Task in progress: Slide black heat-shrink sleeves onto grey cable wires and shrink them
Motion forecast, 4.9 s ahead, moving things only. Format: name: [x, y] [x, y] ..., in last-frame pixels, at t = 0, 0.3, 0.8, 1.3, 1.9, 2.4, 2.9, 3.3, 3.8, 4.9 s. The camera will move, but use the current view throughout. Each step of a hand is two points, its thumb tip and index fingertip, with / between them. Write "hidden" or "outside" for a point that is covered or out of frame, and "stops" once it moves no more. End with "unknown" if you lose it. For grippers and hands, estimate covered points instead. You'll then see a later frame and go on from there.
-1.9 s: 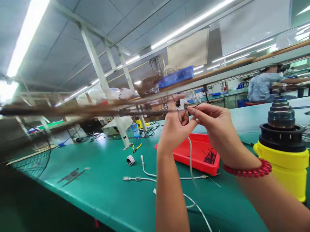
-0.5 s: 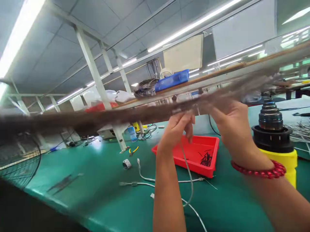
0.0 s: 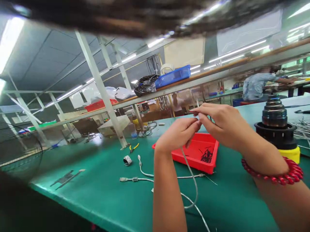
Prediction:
grey cable with connector: [191, 173] [191, 173] [190, 170] [189, 167] [190, 166] [191, 170] [188, 170] [187, 170] [190, 168] [185, 168]
black heat-shrink sleeve: hidden hidden [199, 109] hidden hidden [200, 107] [193, 99] [189, 101] hidden [196, 108]
left hand: [201, 121]/[196, 134] [201, 122]/[196, 134] [197, 111]/[191, 125] [191, 106]/[192, 114] [194, 112]/[182, 123] [209, 117]/[202, 131] [200, 114]/[191, 126] [195, 112]/[185, 123] [204, 119]/[188, 127] [197, 117]/[180, 126]
right hand: [200, 115]/[191, 114] [198, 116]/[188, 112] [202, 104]/[202, 106] [189, 112]/[185, 112] [202, 107]/[196, 114] [200, 110]/[200, 111] [202, 99]/[195, 106] [195, 112]/[196, 112] [197, 114]/[188, 107] [189, 114]/[189, 114]

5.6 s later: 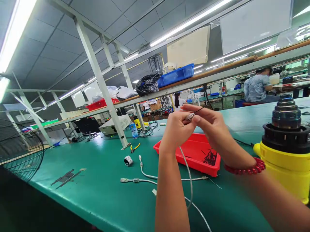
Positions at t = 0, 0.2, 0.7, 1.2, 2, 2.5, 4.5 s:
grey cable with connector: [189, 171] [190, 169] [190, 167] [194, 168] [211, 153] [209, 156] [215, 142]
left hand: [197, 119]/[184, 128] [187, 117]/[188, 125] [187, 115]/[188, 123] [190, 114]/[193, 116] [207, 109]/[208, 104] [208, 113]/[211, 112] [187, 91]/[195, 98]
right hand: [189, 117]/[183, 109] [185, 112]/[174, 111] [189, 114]/[181, 110] [192, 113]/[184, 110] [206, 105]/[217, 121] [200, 111]/[207, 129] [260, 80]/[260, 100]

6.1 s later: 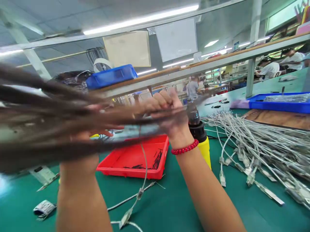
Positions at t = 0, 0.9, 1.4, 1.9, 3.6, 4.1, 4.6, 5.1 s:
grey cable with connector: [145, 158] [146, 159] [149, 158] [150, 158] [152, 158] [151, 160] [151, 181] [153, 166]
right hand: [171, 83]/[171, 104] [175, 82]/[173, 103] [178, 83]/[177, 103] [175, 83]/[177, 102] [177, 82]/[178, 102] [173, 85]/[175, 104] [173, 87]/[176, 104] [176, 84]/[178, 104]

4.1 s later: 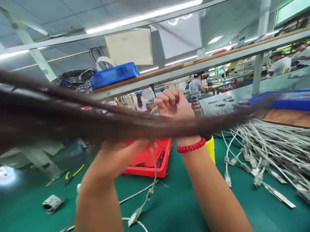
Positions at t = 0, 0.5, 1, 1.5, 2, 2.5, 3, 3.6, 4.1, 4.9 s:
grey cable with connector: [155, 159] [155, 181] [157, 165] [157, 166] [158, 166] [157, 163] [156, 161] [160, 162] [161, 164] [157, 171]
right hand: [176, 82]/[178, 102] [176, 84]/[179, 102] [180, 81]/[181, 101] [183, 81]/[184, 100] [182, 82]/[184, 101] [174, 85]/[178, 103] [173, 87]/[175, 103] [177, 86]/[182, 102] [179, 86]/[184, 101] [170, 85]/[176, 105]

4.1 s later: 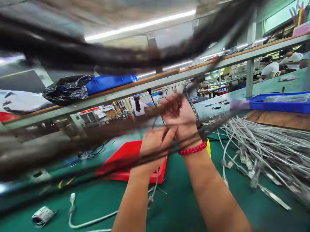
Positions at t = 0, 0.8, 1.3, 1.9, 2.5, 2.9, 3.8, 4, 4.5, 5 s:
grey cable with connector: [158, 169] [154, 177] [155, 171] [156, 164] [151, 178] [149, 181] [140, 182] [141, 175] [152, 176] [153, 175]
left hand: [175, 128]/[170, 144] [158, 126]/[159, 136] [160, 123]/[162, 124] [161, 126]/[162, 121] [164, 125]/[165, 124] [162, 124]/[164, 123] unknown
right hand: [175, 92]/[180, 107] [166, 92]/[172, 111] [166, 100]/[167, 110] [167, 99]/[168, 109] [171, 101]/[173, 108] [170, 99]/[172, 106] [159, 101]/[162, 112] [160, 101]/[162, 111] [167, 99]/[172, 108] [169, 98]/[174, 106]

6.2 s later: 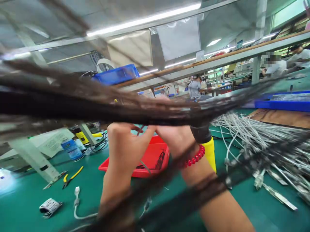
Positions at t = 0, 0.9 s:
left hand: [152, 122]/[151, 117] [158, 118]/[158, 117]
right hand: [159, 95]/[167, 106] [164, 95]/[175, 103]

